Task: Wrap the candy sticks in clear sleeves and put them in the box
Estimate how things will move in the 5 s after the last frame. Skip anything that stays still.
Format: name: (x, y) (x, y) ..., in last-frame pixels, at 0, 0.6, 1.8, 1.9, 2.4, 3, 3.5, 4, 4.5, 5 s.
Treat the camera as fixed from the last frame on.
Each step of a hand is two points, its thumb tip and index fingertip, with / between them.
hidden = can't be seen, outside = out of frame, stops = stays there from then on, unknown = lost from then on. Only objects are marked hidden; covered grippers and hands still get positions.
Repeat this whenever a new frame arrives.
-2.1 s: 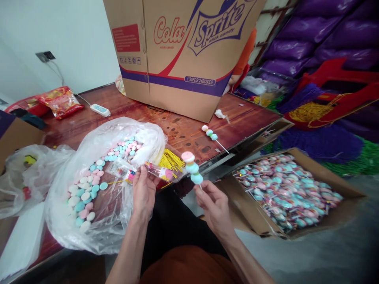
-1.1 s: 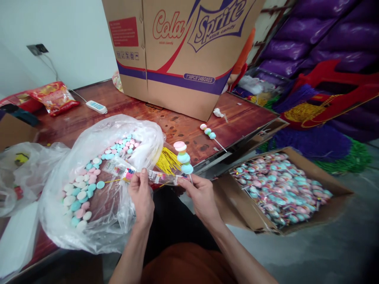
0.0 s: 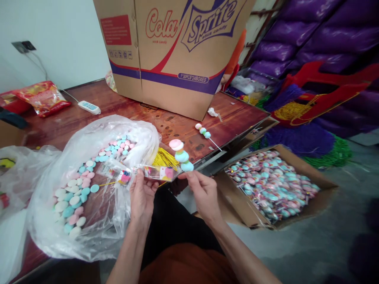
pastel candy stick: (182, 158) (184, 180) (177, 187) (176, 187) (170, 182) (168, 182) (167, 182) (167, 182) (166, 181) (162, 181)
clear printed sleeve: (158, 173) (154, 172) (159, 179) (160, 180) (159, 174) (158, 173) (158, 174) (158, 174) (156, 172) (155, 173)
left hand: (143, 167)/(147, 171) (137, 165)/(144, 168) (140, 165)/(144, 168) (142, 166)/(147, 169) (157, 171)/(158, 170) (158, 171)/(159, 170) (156, 171)/(157, 168) (156, 171)/(158, 170) (155, 170)/(157, 169) (158, 172)/(160, 172)
right hand: (187, 172)/(180, 182) (198, 191)/(193, 198) (195, 195)/(193, 200) (192, 195)/(191, 202) (187, 194)/(183, 197) (184, 193)/(181, 200) (183, 196)/(178, 199) (180, 192)/(179, 202) (181, 190)/(184, 201) (175, 195)/(171, 201)

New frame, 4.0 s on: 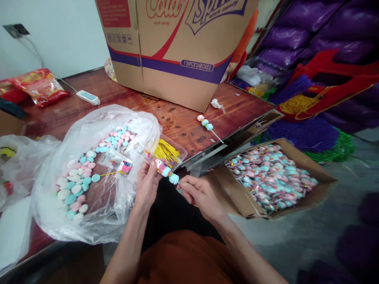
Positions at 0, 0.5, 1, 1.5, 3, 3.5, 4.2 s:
pastel candy stick: (167, 172) (166, 171) (162, 171) (161, 173) (161, 170) (158, 170) (157, 166)
left hand: (156, 161)/(158, 160) (155, 160)/(158, 159) (158, 162)/(160, 162) (155, 163)/(159, 162) (146, 158)/(157, 158) (153, 160)/(160, 163) (144, 162)/(156, 160)
right hand: (180, 182)/(179, 191) (181, 179)/(183, 191) (175, 185)/(170, 190) (169, 187)/(169, 198) (171, 182)/(170, 190) (168, 180)/(168, 189) (166, 177)/(165, 185)

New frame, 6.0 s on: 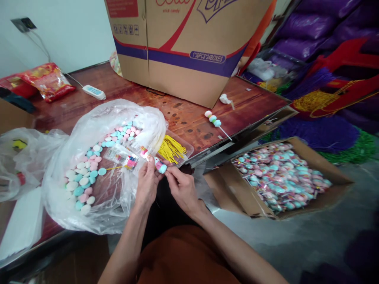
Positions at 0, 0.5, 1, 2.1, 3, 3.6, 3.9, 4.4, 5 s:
pastel candy stick: (156, 163) (159, 158) (159, 158) (158, 158) (156, 159) (154, 164) (152, 162) (151, 161) (149, 156)
left hand: (152, 156)/(161, 161) (157, 164)/(158, 166) (162, 165)/(163, 169) (158, 165)/(158, 166) (141, 161)/(148, 162) (145, 153)/(152, 155) (148, 155)/(156, 159) (149, 159)/(158, 161) (155, 161)/(162, 163)
right hand: (167, 173)/(161, 176) (169, 171)/(168, 178) (170, 174)/(166, 176) (170, 174)/(165, 174) (170, 175)/(164, 175) (168, 177)/(169, 183) (165, 174)/(164, 182) (163, 173)/(160, 178) (162, 179)/(163, 190)

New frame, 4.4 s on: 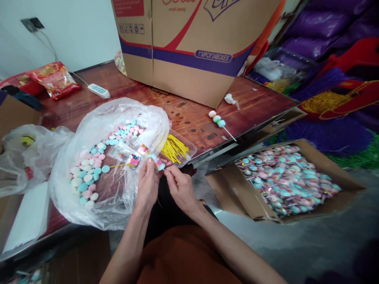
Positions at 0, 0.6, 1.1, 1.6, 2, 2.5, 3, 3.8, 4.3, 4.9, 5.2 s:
pastel candy stick: (154, 159) (152, 155) (155, 151) (154, 151) (152, 153) (146, 156) (146, 157) (138, 154) (143, 152) (158, 150) (163, 150)
clear printed sleeve: (151, 157) (150, 152) (154, 149) (153, 150) (152, 153) (145, 155) (146, 157) (138, 153) (143, 150) (158, 150) (163, 149)
left hand: (152, 158)/(162, 160) (158, 160)/(165, 161) (156, 163)/(157, 159) (154, 165)/(156, 163) (162, 176)/(162, 180) (155, 162)/(161, 161) (161, 167)/(167, 166) (144, 167)/(145, 177) (145, 164)/(145, 170) (155, 165)/(153, 165) (159, 163)/(157, 166)
right hand: (166, 172)/(163, 177) (165, 178)/(166, 188) (167, 175)/(164, 182) (166, 175)/(164, 182) (166, 172)/(167, 183) (161, 178)/(160, 185) (161, 176)/(166, 187) (171, 155)/(171, 157) (174, 148)/(172, 148) (159, 167)/(162, 172) (162, 163)/(165, 169)

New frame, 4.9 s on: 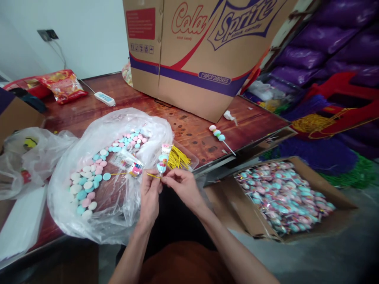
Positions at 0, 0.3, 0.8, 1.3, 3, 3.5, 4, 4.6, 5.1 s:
pastel candy stick: (163, 160) (169, 160) (178, 165) (178, 160) hidden hidden hidden hidden hidden
clear printed sleeve: (163, 159) (169, 159) (178, 163) (178, 159) hidden hidden hidden hidden hidden
yellow twist tie: (155, 176) (160, 173) (174, 181) (176, 177) hidden hidden hidden hidden hidden
clear printed sleeve: hidden hidden hidden hidden hidden (129, 163) (168, 172) (174, 176) (181, 173)
left hand: (160, 174)/(158, 175) (165, 173)/(162, 176) (177, 175)/(171, 178) (180, 178)/(174, 176) (160, 167)/(162, 167) (130, 163)/(130, 164) (162, 176)/(165, 176) (172, 170)/(171, 174) (174, 166)/(170, 169)
right hand: (164, 177)/(167, 182) (167, 173)/(169, 179) (176, 178)/(177, 181) (183, 176)/(183, 183) unknown

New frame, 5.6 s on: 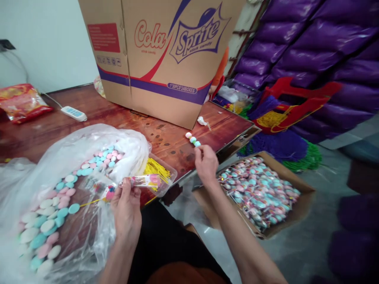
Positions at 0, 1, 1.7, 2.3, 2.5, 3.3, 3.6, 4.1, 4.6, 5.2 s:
clear printed sleeve: (144, 181) (132, 183) (136, 191) stops
pastel candy stick with green layer: (194, 141) (163, 186) (155, 195) (154, 197) (152, 196) (151, 198) (149, 199) (145, 196) (137, 191) (138, 190)
left hand: (130, 178)/(127, 182) (115, 182)/(117, 186) (120, 187)/(123, 188) (118, 188)/(122, 191) (125, 188)/(126, 189) (135, 190)/(139, 187) (132, 190)/(139, 188) (135, 192)/(143, 190) (140, 194)/(147, 192) (144, 199)/(153, 196)
right hand: (196, 150)/(195, 154) (183, 198)/(179, 201) (172, 204)/(170, 210) (171, 207)/(169, 212) (170, 208)/(167, 213) (166, 214)/(160, 218) (163, 213)/(161, 223) (160, 213)/(154, 216) (157, 212)/(153, 220) (150, 214)/(154, 228)

